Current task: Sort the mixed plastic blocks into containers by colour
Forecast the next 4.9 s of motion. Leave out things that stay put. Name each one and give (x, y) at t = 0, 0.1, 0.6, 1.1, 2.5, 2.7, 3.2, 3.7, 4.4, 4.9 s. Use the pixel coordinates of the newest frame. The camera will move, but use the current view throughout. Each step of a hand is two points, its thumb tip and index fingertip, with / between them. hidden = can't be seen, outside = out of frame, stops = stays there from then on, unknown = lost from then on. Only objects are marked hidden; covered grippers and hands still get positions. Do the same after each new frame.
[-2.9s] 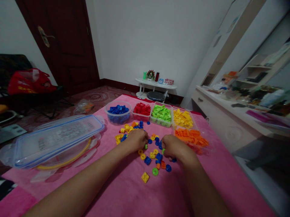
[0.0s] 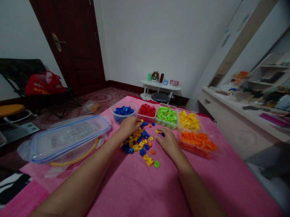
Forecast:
green round block: (157, 164) (157, 164) (157, 164) (155, 161) (154, 128) (150, 132) (151, 119) hidden hidden hidden
left hand: (142, 124)/(142, 123) (142, 124)/(142, 121) (151, 135)/(154, 137) (130, 138)/(135, 137) (155, 127)/(156, 129) (140, 122)/(141, 123) (139, 126)/(141, 127) stops
right hand: (157, 136)/(157, 131) (157, 135)/(158, 129) (155, 136)/(152, 132) (160, 165)/(156, 158) (154, 132)/(153, 127) (151, 136)/(151, 132) (157, 123)/(156, 118) (162, 111)/(163, 108) (151, 138)/(149, 137) (186, 122)/(184, 124)

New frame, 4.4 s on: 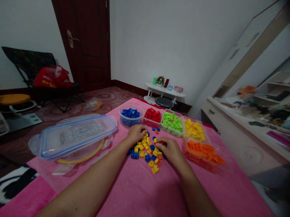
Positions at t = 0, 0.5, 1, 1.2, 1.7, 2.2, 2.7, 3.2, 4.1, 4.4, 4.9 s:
handful of blue blocks: hidden hidden hidden hidden hidden hidden hidden hidden hidden (173, 141) (167, 149)
right hand: (157, 144)/(155, 143) (194, 133)/(192, 135) (161, 140)/(157, 136) (158, 138)/(154, 133) (159, 137)/(156, 135) (153, 146)/(150, 143) (146, 148)/(142, 145) (155, 145)/(153, 142) (162, 147)/(158, 142) (175, 144)/(171, 139) (169, 153)/(164, 149)

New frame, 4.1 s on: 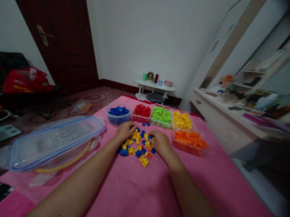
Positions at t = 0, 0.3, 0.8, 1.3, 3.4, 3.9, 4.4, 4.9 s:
handful of blue blocks: hidden (161, 133) (156, 142) (154, 130) (146, 138) (124, 107) hidden hidden
few blue blocks: hidden hidden hidden hidden hidden hidden (145, 145) (158, 143)
left hand: (136, 127)/(137, 129) (136, 127)/(137, 128) (136, 127)/(137, 129) (146, 120)/(152, 127) (154, 127)/(153, 130) (128, 98)/(128, 100) (143, 133)/(144, 132) (144, 130)/(147, 127)
right hand: (151, 140)/(148, 136) (163, 136)/(159, 131) (158, 144)/(154, 141) (152, 133)/(150, 128) (147, 132)/(149, 130) (156, 125)/(154, 127) (144, 149)/(141, 146) (161, 139)/(160, 138)

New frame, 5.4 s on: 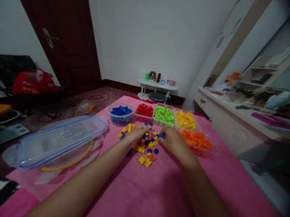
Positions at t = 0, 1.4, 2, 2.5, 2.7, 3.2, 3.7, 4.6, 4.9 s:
right hand: (159, 138)/(159, 138) (163, 123)/(160, 125) (161, 125)/(158, 127) (158, 126)/(155, 128) (160, 125)/(157, 127) (160, 127)/(157, 128) (159, 127)/(157, 129) (157, 128)/(154, 129) (158, 129)/(155, 130)

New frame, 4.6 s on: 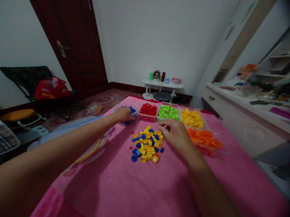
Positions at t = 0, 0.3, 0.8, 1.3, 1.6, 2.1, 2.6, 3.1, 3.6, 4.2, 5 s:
handful of blue blocks: hidden hidden hidden hidden hidden hidden hidden hidden (153, 141) (158, 140) (147, 136)
left hand: (134, 118)/(129, 116) (134, 118)/(128, 115) (129, 120)/(127, 118) unknown
right hand: (160, 126)/(157, 127) (160, 127)/(157, 128) (160, 127)/(157, 128) (160, 127)/(156, 129) (159, 128)/(156, 130) (158, 128)/(155, 131) (158, 132)/(155, 133) (157, 138)/(152, 134) (154, 143)/(153, 141) (162, 141)/(158, 138) (149, 133)/(147, 127)

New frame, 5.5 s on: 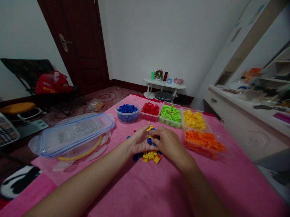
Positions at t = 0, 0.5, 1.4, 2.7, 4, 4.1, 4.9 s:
handful of blue blocks: (150, 140) (145, 125) hidden hidden hidden hidden hidden
handful of blue blocks: hidden hidden (148, 153) (149, 142) hidden hidden hidden
few blue blocks: hidden hidden hidden hidden (154, 133) (156, 135) (157, 138)
left hand: (151, 124)/(159, 132) (149, 121)/(151, 122) (130, 143)/(133, 144) (149, 137)/(154, 139) (145, 135)/(148, 134) (146, 136)/(147, 134) (146, 133)/(147, 132)
right hand: (154, 139)/(149, 136) (168, 131)/(165, 131) (149, 154)/(145, 152) (151, 140)/(148, 136) (156, 138)/(151, 129) (156, 139)/(152, 132) (155, 140)/(153, 133)

